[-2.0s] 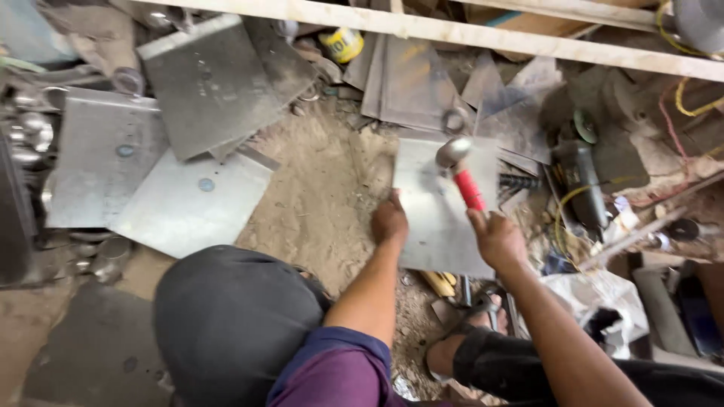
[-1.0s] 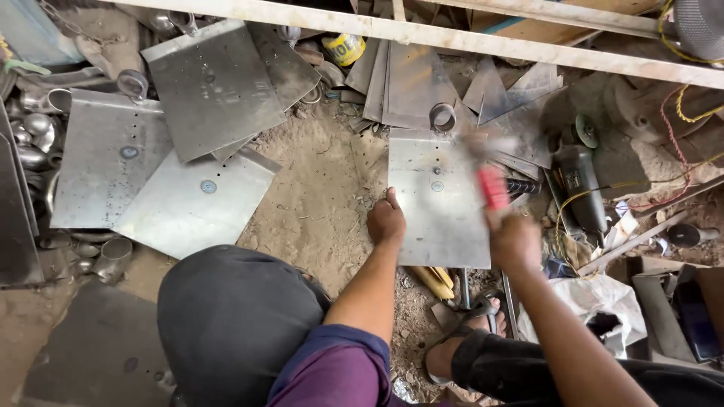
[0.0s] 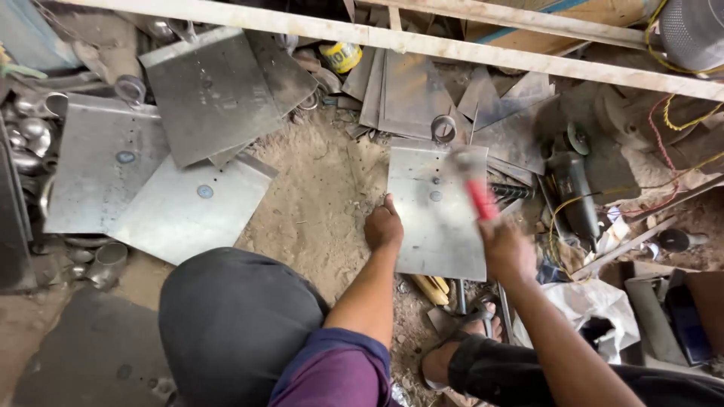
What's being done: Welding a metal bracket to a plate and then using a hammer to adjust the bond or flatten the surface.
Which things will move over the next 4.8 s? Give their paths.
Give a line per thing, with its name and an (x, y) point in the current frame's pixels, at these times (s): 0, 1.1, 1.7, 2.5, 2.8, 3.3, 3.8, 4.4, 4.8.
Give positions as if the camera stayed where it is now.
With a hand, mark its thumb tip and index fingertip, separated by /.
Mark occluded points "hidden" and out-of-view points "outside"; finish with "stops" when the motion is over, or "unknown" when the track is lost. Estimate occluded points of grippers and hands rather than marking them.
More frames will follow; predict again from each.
steel plate with ring bracket: (437, 209) (443, 213) (447, 219) (444, 215) (443, 214) (444, 218) stops
hammer with red-banded wooden handle: (481, 199) (466, 206) (479, 207) (479, 203) (536, 167) (471, 198) (563, 250) (534, 284) (542, 281)
right hand: (480, 223)/(499, 236) (479, 226)/(495, 236) (496, 230)/(504, 243) (478, 229)/(493, 249) (536, 205)/(526, 229) (490, 222)/(497, 255) (560, 272)/(556, 297) (509, 265)/(521, 262) (484, 235)/(482, 240)

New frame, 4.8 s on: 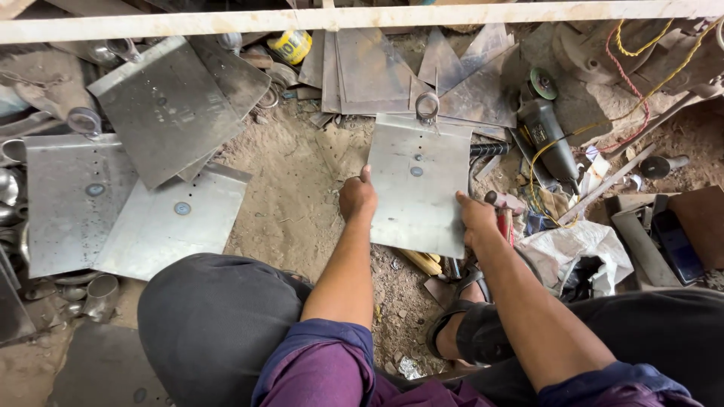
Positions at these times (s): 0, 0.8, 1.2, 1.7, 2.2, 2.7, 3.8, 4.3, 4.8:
steel plate with ring bracket: (419, 184) (418, 182) (422, 179) (433, 165) (428, 148) (441, 148) (511, 111) (502, 122) (493, 132)
left hand: (367, 165)/(367, 190) (351, 161)/(342, 191) (355, 167)/(358, 203) (361, 161)/(368, 190) (352, 140)/(366, 163) (358, 127)/(368, 150) (540, 179)/(512, 159) (588, 217)/(536, 172) unknown
right hand: (457, 191)/(457, 196) (474, 171)/(466, 170) (482, 163)/(475, 158) (478, 190)/(487, 173) (456, 244)/(475, 199) (456, 255)/(476, 210) (510, 150)/(493, 149) (479, 165)/(453, 170) (473, 174)/(443, 175)

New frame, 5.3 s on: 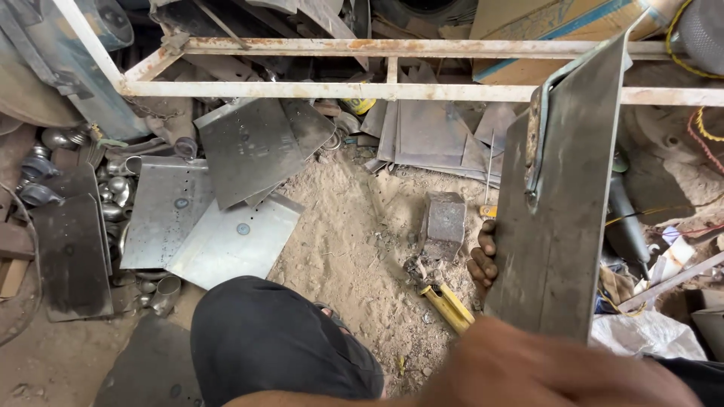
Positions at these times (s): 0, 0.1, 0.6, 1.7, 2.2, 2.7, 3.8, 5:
steel plate with ring bracket: (554, 203) (554, 205) (539, 232) (453, 233) (442, 224) (422, 219) hidden hidden
left hand: outside (558, 323)/(508, 326) (454, 222)/(439, 255) (415, 219)/(407, 226) (400, 211)/(395, 217) (402, 206)/(420, 220) unknown
right hand: (514, 252)/(474, 244) (521, 251)/(479, 242) (534, 255)/(491, 244) (523, 243)/(518, 248) (513, 236)/(494, 232) outside/(643, 174) (497, 290)/(504, 290) (499, 292)/(506, 291)

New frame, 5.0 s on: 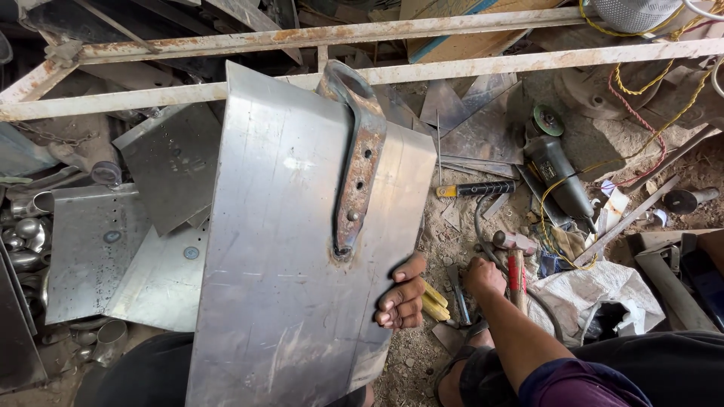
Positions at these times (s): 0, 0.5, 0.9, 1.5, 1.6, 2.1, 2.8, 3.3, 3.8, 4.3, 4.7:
steel plate with ring bracket: hidden hidden hidden hidden hidden hidden hidden hidden (327, 233) (420, 231) (419, 234)
small metal rivet: hidden hidden hidden hidden (488, 114) (470, 120) (405, 161) (410, 157) (402, 148) hidden hidden
right hand: (465, 273)/(472, 271) (468, 264)/(476, 259) (454, 219)/(453, 222) (491, 128)/(495, 123) (491, 122)/(497, 112) (476, 135)/(482, 125) (409, 176)/(418, 160) (415, 165)/(427, 156) (410, 156)/(417, 148) (466, 144)/(456, 136) (501, 117)/(454, 114)

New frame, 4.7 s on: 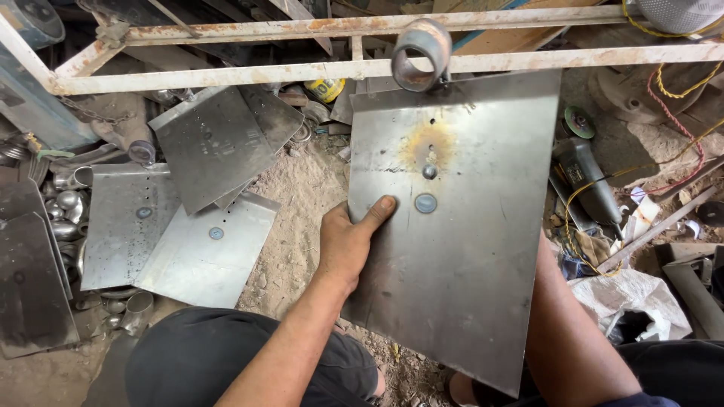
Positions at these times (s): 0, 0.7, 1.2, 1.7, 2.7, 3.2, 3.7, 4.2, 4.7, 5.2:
steel plate with ring bracket: (447, 226) (446, 217) (414, 243) (412, 248) (415, 247) (417, 244) (413, 246) stops
hammer with red-banded wooden handle: (532, 269) (532, 269) (532, 269) (532, 269) (536, 286) (539, 295) (537, 281) stops
left hand: (390, 200)/(385, 208) (393, 201)/(381, 205) (383, 219)/(375, 229) (384, 230)/(376, 242) (387, 226)/(375, 235) (385, 219)/(371, 235) (381, 220)/(366, 238) stops
right hand: (541, 114)/(491, 108) (547, 147)/(495, 142) (504, 179)/(461, 171) (481, 182)/(444, 186) (515, 193)/(477, 204) (542, 255)/(533, 259) (517, 297)/(526, 298) (521, 292)/(522, 297) (520, 299)/(520, 303) (519, 298)/(519, 304)

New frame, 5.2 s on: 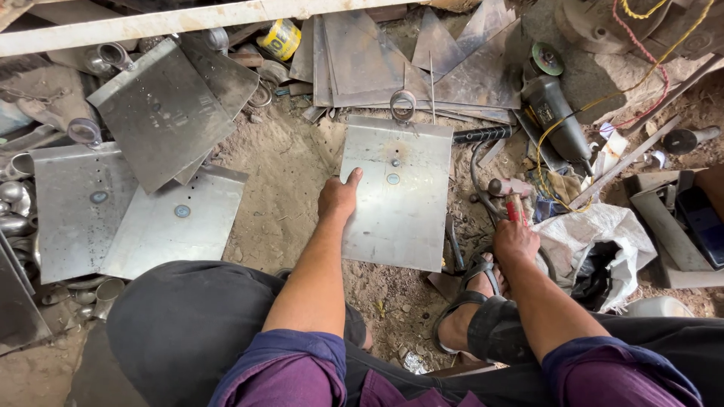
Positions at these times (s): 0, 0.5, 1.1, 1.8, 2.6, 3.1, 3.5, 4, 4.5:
hammer with thin steel handle: hidden hidden (503, 143) (437, 148) (435, 163) (468, 122) (445, 145) (460, 128) (454, 125)
right hand: (503, 229)/(503, 235) (506, 214)/(510, 218) (513, 165)/(515, 179) (451, 177)/(460, 190) (446, 187)/(457, 202) (474, 160)/(471, 184) (465, 172)/(467, 205) (470, 167)/(470, 199) (453, 167)/(452, 194)

